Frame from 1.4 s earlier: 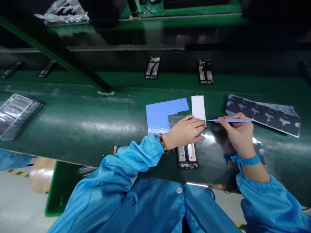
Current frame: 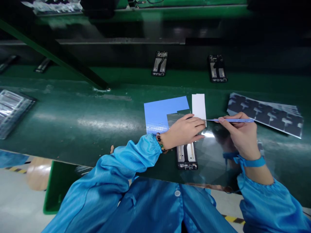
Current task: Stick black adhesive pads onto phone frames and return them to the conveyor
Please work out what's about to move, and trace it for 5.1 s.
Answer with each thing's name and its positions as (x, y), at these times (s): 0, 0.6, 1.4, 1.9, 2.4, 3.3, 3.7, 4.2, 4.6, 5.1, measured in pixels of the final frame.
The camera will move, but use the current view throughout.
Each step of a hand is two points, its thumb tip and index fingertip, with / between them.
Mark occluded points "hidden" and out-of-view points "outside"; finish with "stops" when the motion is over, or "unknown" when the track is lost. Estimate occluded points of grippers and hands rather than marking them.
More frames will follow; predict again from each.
blue tweezers: (231, 120) (219, 154) (222, 115) (223, 161) (207, 169) (272, 161) (279, 156) (225, 147) (221, 146) (217, 145)
black adhesive pad: (241, 154) (241, 154) (241, 154) (241, 154) (241, 154) (241, 154) (242, 152) (196, 142) (192, 138) (189, 138)
left hand: (205, 136)/(205, 128) (180, 153)/(181, 152) (194, 119)/(197, 118) (191, 133)/(191, 132) (178, 170)/(179, 169) (217, 177)/(215, 169) (237, 180)/(234, 160) (182, 134)/(185, 127) (183, 134)/(186, 130) (182, 134)/(188, 124)
right hand: (218, 119)/(227, 120) (208, 151)/(218, 157) (211, 113)/(220, 116) (208, 156)/(219, 160) (195, 166)/(203, 171) (253, 157)/(265, 159) (263, 150)/(279, 157) (213, 141)/(224, 148) (210, 139)/(222, 148) (206, 139)/(217, 147)

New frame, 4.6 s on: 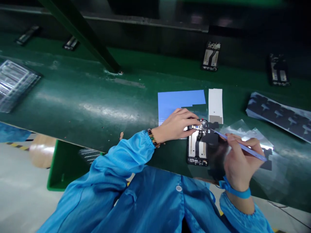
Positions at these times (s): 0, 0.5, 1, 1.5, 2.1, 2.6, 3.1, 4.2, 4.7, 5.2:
blue tweezers: (239, 145) (234, 144) (227, 142) (228, 141) (253, 124) (254, 127) hidden (293, 130) (279, 125) (245, 111)
black phone frame: (197, 142) (197, 142) (197, 142) (197, 142) (198, 144) (197, 158) (212, 104) (218, 54) stops
black phone frame: (211, 56) (211, 56) (211, 56) (211, 56) (211, 56) (211, 56) (211, 56) hidden (196, 113) (196, 134)
black adhesive pad: (210, 133) (207, 133) (200, 131) (201, 132) (200, 134) (199, 149) hidden hidden hidden hidden
left hand: (196, 129)/(200, 125) (195, 129)/(202, 120) (194, 129)/(201, 119) (195, 129)/(200, 126) (193, 172)/(198, 158) (186, 180)/(195, 172) (204, 101)/(202, 97) unknown
right hand: (228, 136)/(239, 147) (223, 136)/(233, 145) (216, 134)/(225, 142) (218, 133)/(227, 141) (249, 120)/(245, 121) (247, 122)/(240, 120) unknown

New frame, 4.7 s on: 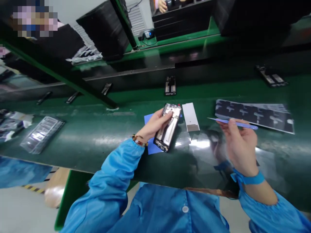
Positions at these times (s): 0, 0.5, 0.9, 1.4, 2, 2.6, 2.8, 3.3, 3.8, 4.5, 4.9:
blue tweezers: (234, 123) (213, 117) (212, 119) (211, 119) (211, 119) (210, 119) (210, 119) (203, 125) (202, 164) (203, 165) (201, 121)
black phone frame: (168, 127) (180, 145) stops
left hand: (174, 113)/(175, 112) (182, 134)/(177, 125) (182, 135)/(180, 127) (193, 143)/(191, 128) (193, 144)/(191, 129) (194, 145)/(191, 131) (194, 145)/(191, 131) (178, 136)/(179, 129) (174, 158)/(175, 162) (177, 167)/(178, 168) (177, 153)/(181, 145)
right hand: (233, 120)/(232, 121) (202, 115)/(214, 118) (202, 117)/(215, 119) (202, 117)/(214, 119) (202, 118)/(212, 120) (201, 118)/(211, 120) (201, 118)/(211, 120) (193, 124)/(205, 126) (193, 160)/(203, 167) (193, 162)/(203, 168) (189, 122)/(201, 122)

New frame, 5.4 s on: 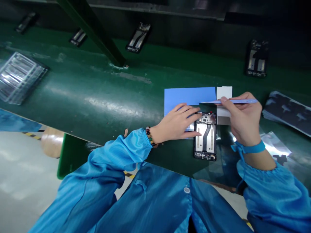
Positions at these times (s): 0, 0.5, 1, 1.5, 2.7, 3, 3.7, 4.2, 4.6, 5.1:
blue tweezers: (229, 101) (233, 125) (274, 127) (280, 161) outside outside outside outside (263, 131) (241, 123)
black adhesive pad: (283, 164) (283, 164) (283, 164) hidden (285, 165) (280, 162) (282, 160) (284, 158) (226, 129) (210, 125)
left hand: (203, 135)/(201, 116) (203, 125)/(205, 118) (201, 124)/(205, 122) (201, 126)/(200, 124) (259, 193)/(265, 176) (256, 190)/(263, 173) (253, 189)/(262, 172) (253, 191)/(260, 172) (205, 124)/(209, 113) (202, 122)/(207, 115)
right hand: (221, 98)/(234, 103) (224, 120)/(235, 126) (252, 121)/(269, 127) (271, 155)/(282, 162) outside (308, 169)/outside unknown

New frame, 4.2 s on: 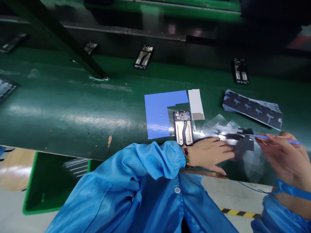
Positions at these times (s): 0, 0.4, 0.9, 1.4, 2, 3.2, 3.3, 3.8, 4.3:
blue tweezers: (272, 138) (221, 120) (207, 116) (206, 116) (210, 115) (227, 109) (230, 109) (222, 109) (223, 111)
black phone frame: (183, 129) (183, 129) (183, 129) (183, 129) (183, 129) (196, 126) (197, 86) (206, 65) (206, 65)
black phone frame: (144, 57) (144, 57) (144, 57) (144, 57) (144, 57) (144, 57) (144, 57) (168, 58) (170, 93)
black adhesive pad: (244, 140) (197, 122) (183, 120) (183, 120) (182, 117) (198, 118) hidden hidden hidden
left hand: (227, 172)/(230, 154) (182, 122)/(184, 112) (179, 120)/(183, 114) (180, 120)/(184, 114) (179, 121)/(186, 116) (182, 129)/(193, 128) (183, 92)/(196, 88) (177, 66)/(172, 57) (180, 93)/(174, 81)
right hand: (264, 137)/(278, 141) (215, 117)/(227, 121) (199, 114)/(211, 117) (198, 113)/(209, 116) (204, 111)/(214, 115) (226, 104)/(222, 105) (229, 103)/(224, 105) (220, 104)/(215, 105) (220, 105)/(214, 107)

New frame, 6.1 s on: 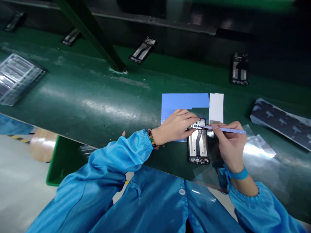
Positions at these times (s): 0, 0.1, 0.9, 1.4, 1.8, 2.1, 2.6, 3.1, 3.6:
blue tweezers: (224, 129) (224, 130) (231, 175) (307, 179) (277, 162) (274, 172) (262, 180) (263, 178) (279, 190)
clear plastic backing sheets: (250, 154) (250, 154) (250, 154) (250, 154) (250, 157) (254, 162) (258, 166) (257, 166) (271, 177)
left hand: (195, 128)/(201, 121) (195, 128)/(201, 122) (194, 129)/(193, 128) (209, 199)/(218, 181) (225, 181)/(236, 178) (248, 168)/(258, 160) (250, 170)/(256, 148) (248, 167)/(253, 149) (257, 170)/(260, 168)
right hand: (213, 125)/(222, 130) (214, 124)/(223, 130) (225, 168)/(232, 172) (294, 168)/(290, 164) (268, 159)/(266, 149) (265, 166)/(268, 157) (251, 174)/(256, 166) (252, 172)/(257, 166) (266, 182)/(285, 181)

